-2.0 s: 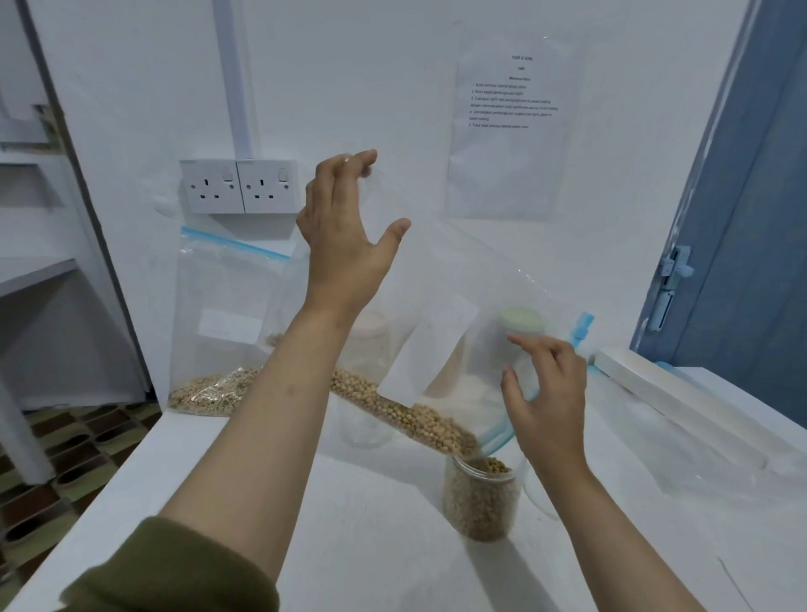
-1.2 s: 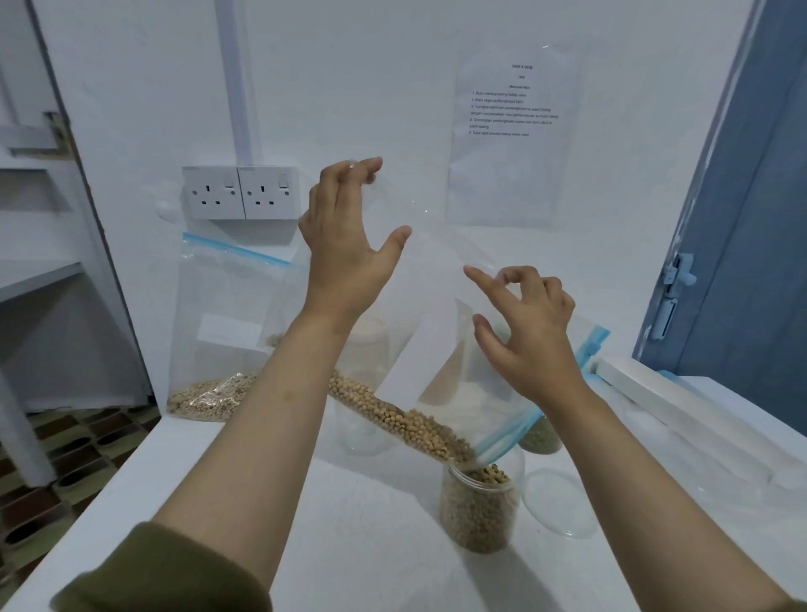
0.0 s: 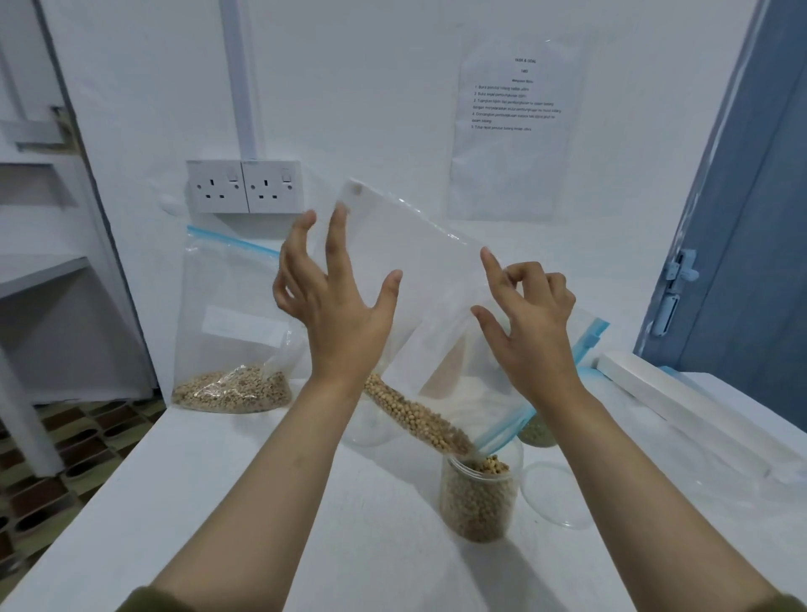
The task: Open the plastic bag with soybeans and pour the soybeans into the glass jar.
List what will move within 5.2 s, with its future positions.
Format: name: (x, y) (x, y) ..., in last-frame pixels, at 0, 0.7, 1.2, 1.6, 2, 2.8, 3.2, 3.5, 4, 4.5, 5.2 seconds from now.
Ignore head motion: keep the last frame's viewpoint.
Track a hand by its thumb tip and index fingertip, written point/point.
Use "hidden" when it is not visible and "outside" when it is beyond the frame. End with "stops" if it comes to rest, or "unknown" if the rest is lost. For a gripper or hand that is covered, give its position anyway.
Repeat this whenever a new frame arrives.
clear zip bag of soybeans: (429, 328) (449, 352) (448, 360) (440, 357) (436, 352) (432, 342) (427, 330) (426, 322) stops
left hand: (395, 270)/(337, 209) (396, 364)/(351, 358) (383, 367)/(350, 357) (360, 365)/(323, 356) (348, 360)/(319, 344) (333, 342)/(304, 330) (334, 323)/(299, 305) (335, 313)/(294, 296) stops
right hand: (482, 303)/(491, 251) (477, 312)/(483, 259) (480, 321)/(486, 268) (480, 323)/(480, 271) (490, 323)/(478, 285) (494, 322)/(492, 279) (493, 308)/(490, 264) (494, 300)/(494, 255) stops

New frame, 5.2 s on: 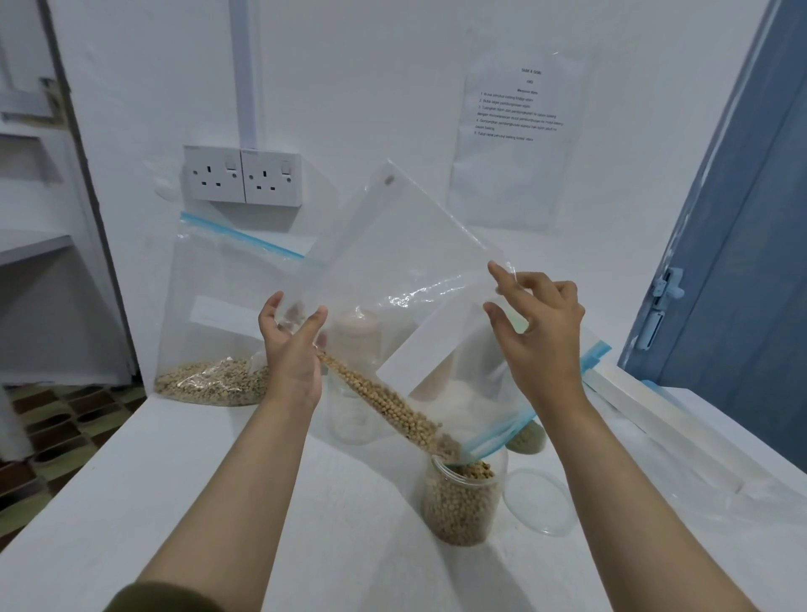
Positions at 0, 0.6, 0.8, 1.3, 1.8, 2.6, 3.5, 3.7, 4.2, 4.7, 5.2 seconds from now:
left hand: (325, 309)/(285, 292) (324, 311)/(287, 293) (325, 311)/(287, 295) (325, 312)/(288, 295) (326, 311)/(290, 294) (327, 311)/(295, 290) (322, 306)/(291, 288) (320, 304)/(291, 288) (323, 298)/(294, 281) (324, 293)/(297, 274) (325, 292)/(302, 273)
right hand: (489, 303)/(491, 264) (489, 303)/(490, 266) (488, 304)/(488, 267) (491, 302)/(491, 267) (488, 303)/(486, 269) (488, 304)/(487, 265) (489, 305)/(487, 266) (491, 302)/(488, 264) (502, 303)/(502, 264) (505, 301)/(506, 264) (510, 300)/(512, 262)

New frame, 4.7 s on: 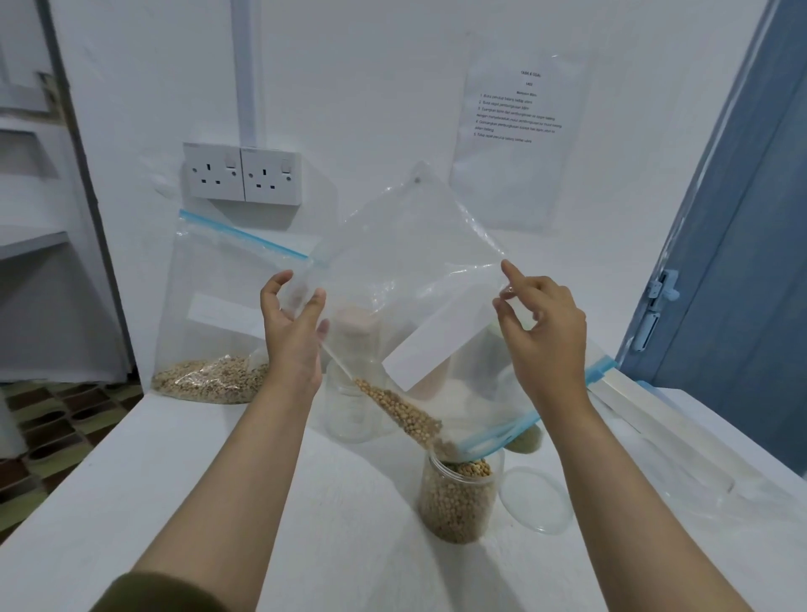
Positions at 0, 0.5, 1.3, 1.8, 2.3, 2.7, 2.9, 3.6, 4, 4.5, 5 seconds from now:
clear zip bag of soybeans: (431, 321) (436, 318) (443, 320) (442, 316) (443, 316) (444, 318) (443, 315) (443, 313) (446, 313) (448, 315) (456, 313)
left hand: (324, 292)/(298, 273) (325, 290)/(302, 271) (331, 287)/(308, 266) (327, 290)/(305, 269) (330, 290)/(306, 268) (333, 292)/(308, 266) (333, 293)/(307, 268) (328, 293)/(302, 268) (332, 285)/(307, 260) (335, 280)/(312, 255) (339, 280)/(317, 254)
right hand: (503, 301)/(505, 265) (508, 301)/(511, 263) (518, 305)/(526, 268) (515, 304)/(525, 264) (518, 309)/(527, 271) (519, 311)/(524, 267) (515, 309)/(517, 268) (517, 307)/(522, 265) (526, 306)/(538, 263) (531, 310)/(543, 265) (541, 312)/(553, 266)

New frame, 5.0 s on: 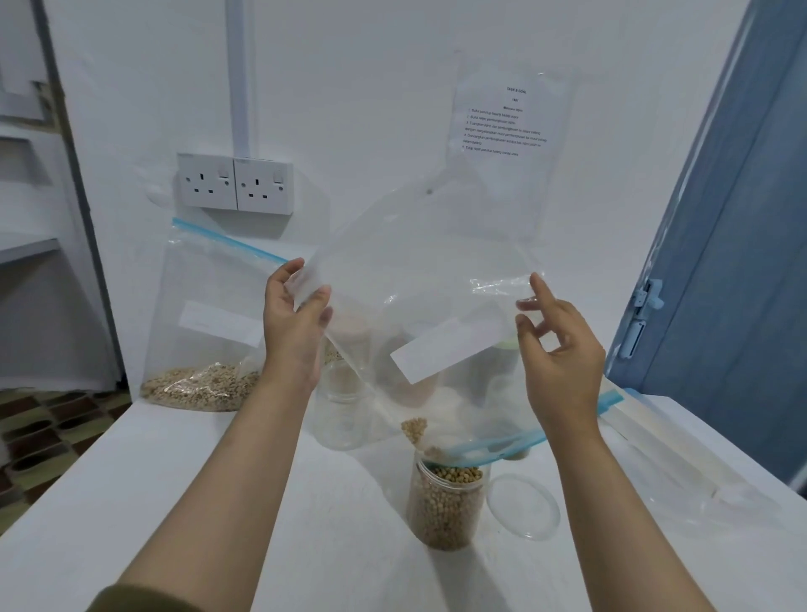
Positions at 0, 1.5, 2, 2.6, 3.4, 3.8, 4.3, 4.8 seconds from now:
clear zip bag of soybeans: (441, 321) (447, 320) (465, 319) (460, 323) (468, 327) (493, 336) (499, 327) (509, 331)
left hand: (328, 288)/(306, 262) (340, 282)/(317, 256) (360, 285)/(315, 248) (386, 333)/(310, 293) (393, 323)/(361, 272) (411, 310)/(394, 256) (416, 306)/(401, 257) (436, 350)/(405, 302)
right hand: (523, 320)/(534, 275) (518, 320)/(537, 280) (537, 334)/(557, 295) (533, 340)/(552, 303) (550, 339)/(564, 304) (552, 346)/(564, 311) (561, 341)/(576, 309) (564, 345)/(582, 314)

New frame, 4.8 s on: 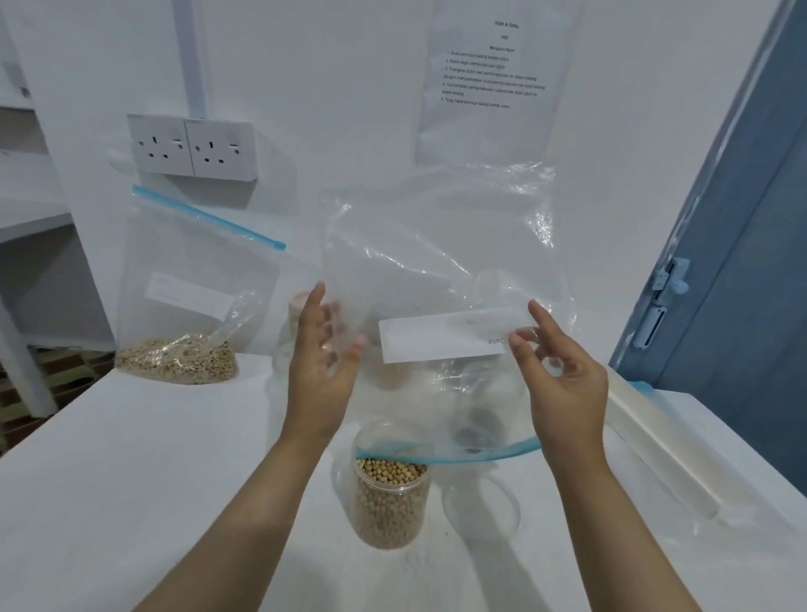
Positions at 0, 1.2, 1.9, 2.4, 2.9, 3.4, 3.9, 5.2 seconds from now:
clear zip bag of soybeans: (448, 318) (456, 378) (458, 390) (459, 388) (484, 401) (579, 377) (623, 328) (632, 469)
left hand: (364, 336)/(325, 281) (387, 412)/(386, 358) (400, 433)/(403, 374) (384, 435)/(401, 380) (427, 393)/(426, 372) (502, 367)/(517, 361) (565, 326)/(560, 332) (540, 391)/(516, 364)
right hand: (516, 337)/(538, 301) (517, 335)/(535, 299) (525, 343)/(542, 307) (525, 337)/(547, 301) (567, 350)/(590, 315) (691, 414)/(676, 376) (694, 361)/(675, 327) (719, 409)/(731, 375)

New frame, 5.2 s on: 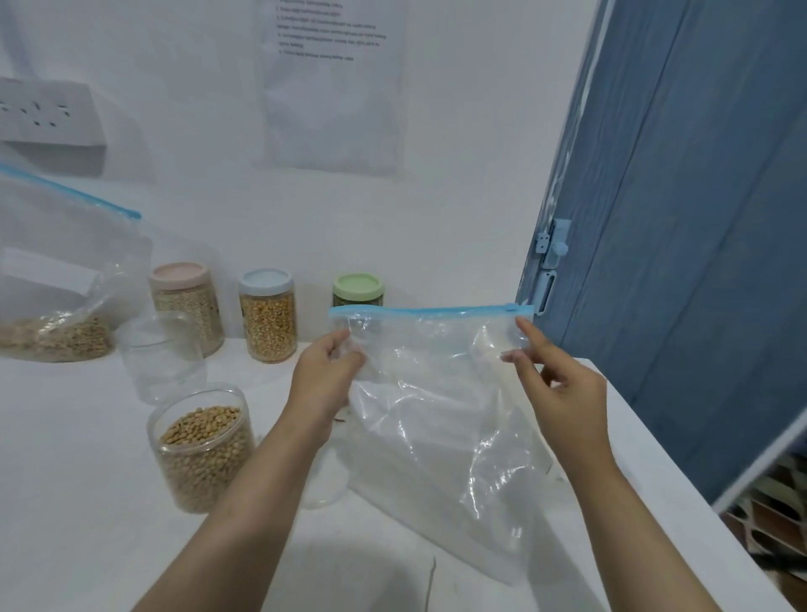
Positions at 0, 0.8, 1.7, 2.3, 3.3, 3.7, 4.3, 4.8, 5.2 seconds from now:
clear zip bag of soybeans: (439, 423) (458, 419) (483, 430) (490, 430) (508, 420) stops
long white box: (530, 416) (530, 416) (557, 350) (528, 382) (509, 393) stops
clear round jar lid: (318, 474) (318, 474) (318, 474) (318, 474) (318, 474) (317, 469) (197, 408) (212, 410) (208, 411)
left hand: (359, 349)/(347, 324) (413, 399)/(391, 349) (426, 378)/(422, 331) (466, 377)/(441, 351) (434, 403)/(411, 361) (229, 375)/(232, 346) (138, 384)/(197, 386) (160, 399)/(182, 391) (146, 402)/(180, 390)
right hand: (516, 357)/(521, 321) (516, 359)/(534, 328) (581, 387)/(618, 357) (547, 421)/(587, 391) (483, 416)/(497, 383) (293, 484)/(322, 430) (147, 429)/(206, 372) (224, 399)/(240, 376) (234, 397)/(231, 386)

